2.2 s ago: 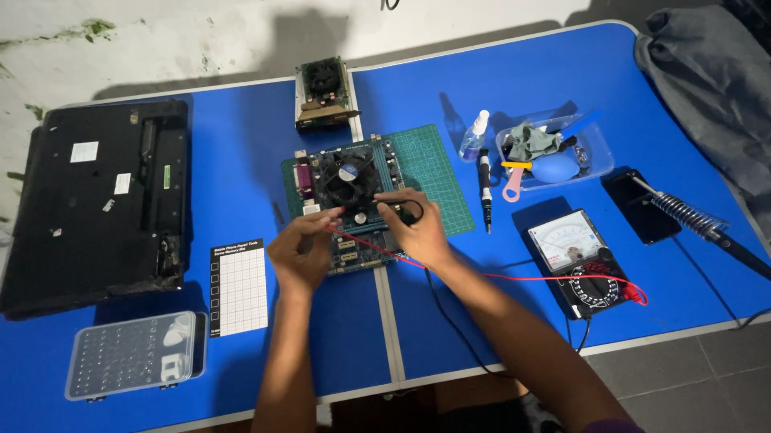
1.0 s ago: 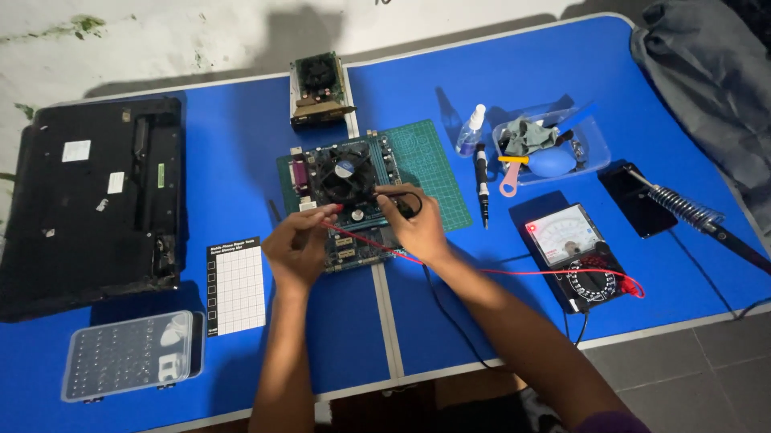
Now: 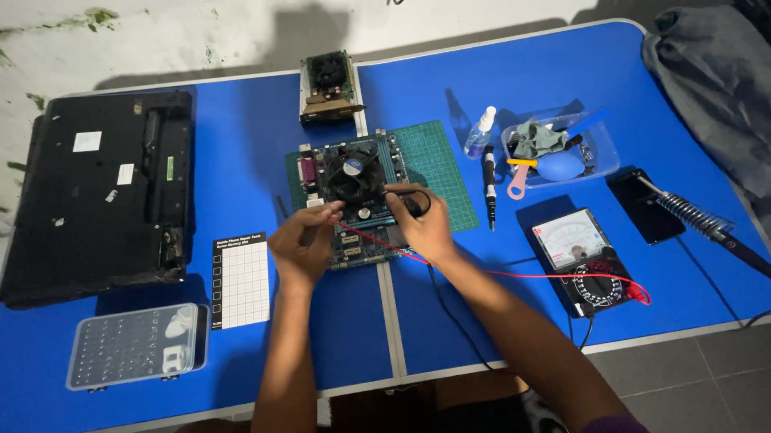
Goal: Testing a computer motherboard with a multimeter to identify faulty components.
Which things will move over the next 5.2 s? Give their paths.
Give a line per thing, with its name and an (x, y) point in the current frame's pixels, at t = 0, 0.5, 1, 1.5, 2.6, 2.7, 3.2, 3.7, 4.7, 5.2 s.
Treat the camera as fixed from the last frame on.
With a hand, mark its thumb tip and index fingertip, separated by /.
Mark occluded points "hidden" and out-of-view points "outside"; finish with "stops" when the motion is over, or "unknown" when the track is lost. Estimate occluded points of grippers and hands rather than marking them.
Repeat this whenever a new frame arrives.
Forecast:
red multimeter probe: (335, 210) (336, 212) (337, 212) (334, 212) (346, 215) (347, 215) (347, 217) (348, 216) (348, 218) (353, 228)
left hand: (334, 208)/(332, 214) (335, 208)/(333, 215) (334, 208)/(333, 212) (333, 210)/(332, 213) (342, 212)/(338, 214) (341, 213)/(339, 215) (340, 213)/(336, 214) (343, 214)/(341, 217) (346, 214)/(346, 216) (350, 217)/(351, 221)
right hand: (389, 192)/(382, 187) (385, 194)/(380, 187) (388, 194)/(383, 189) (390, 190)/(383, 185) (388, 201)/(378, 196) (388, 202)/(379, 194) (382, 204)/(379, 204) (383, 205)/(376, 201) (379, 206)/(376, 203) (384, 210)/(382, 210)

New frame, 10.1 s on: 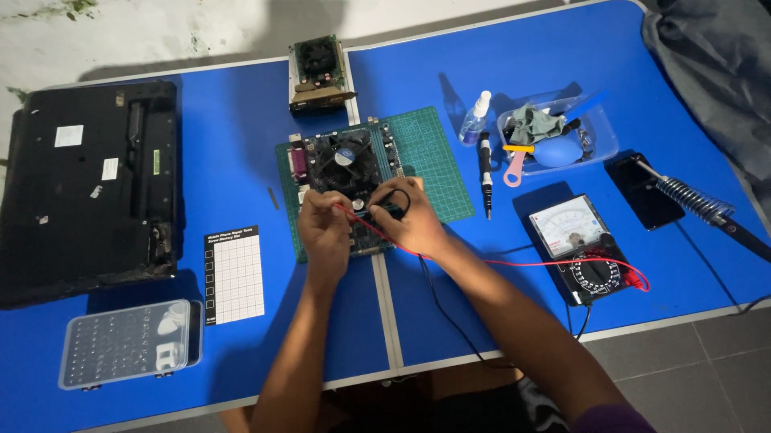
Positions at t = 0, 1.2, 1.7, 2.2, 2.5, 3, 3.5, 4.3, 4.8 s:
left hand: (333, 202)/(334, 208) (337, 202)/(335, 206) (329, 203)/(330, 207) (338, 190)/(339, 195) (339, 188)/(338, 192) (340, 190)/(345, 190) (331, 201)/(337, 201) (327, 199)/(335, 213) (331, 206)/(337, 221)
right hand: (373, 207)/(370, 205) (371, 209)/(370, 203) (376, 200)/(371, 198) (375, 195)/(370, 194) (376, 196)/(370, 192) (376, 196)/(368, 193) (377, 199)/(370, 197) (375, 195)/(368, 185) (374, 196)/(366, 186)

